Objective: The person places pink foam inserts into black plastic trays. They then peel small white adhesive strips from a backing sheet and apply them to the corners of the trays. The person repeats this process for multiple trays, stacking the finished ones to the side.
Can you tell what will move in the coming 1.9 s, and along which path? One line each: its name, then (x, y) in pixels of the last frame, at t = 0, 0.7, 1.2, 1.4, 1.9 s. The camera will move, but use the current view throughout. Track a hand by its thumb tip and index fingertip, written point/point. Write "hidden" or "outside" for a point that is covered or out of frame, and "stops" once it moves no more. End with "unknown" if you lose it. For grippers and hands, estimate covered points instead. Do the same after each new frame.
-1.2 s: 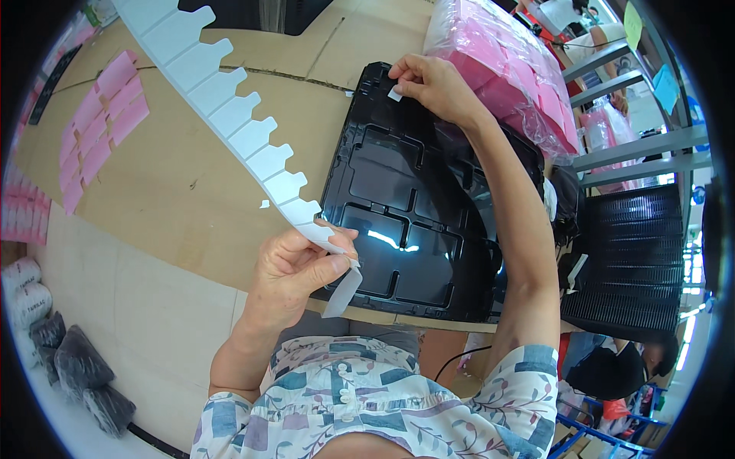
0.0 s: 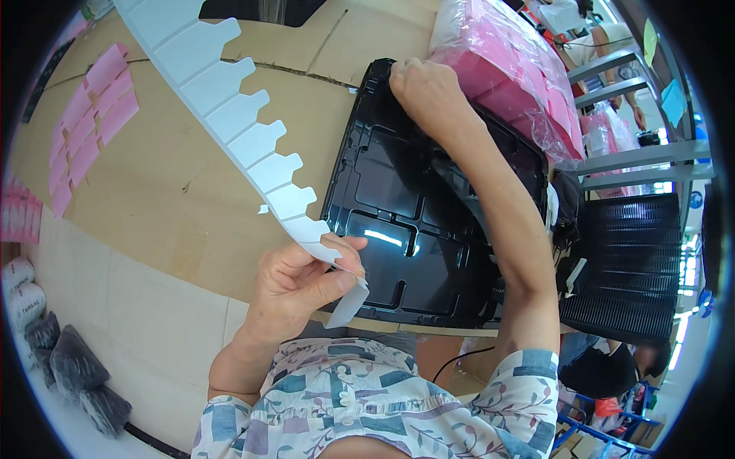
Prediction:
long backing sheet of white adhesive strips: (231, 117) (232, 117) (231, 117) (230, 121) (215, 122)
right hand: (401, 83)/(407, 79) (403, 88)/(409, 85) (416, 87)/(417, 86) (415, 87)/(420, 87) (409, 93)/(411, 90)

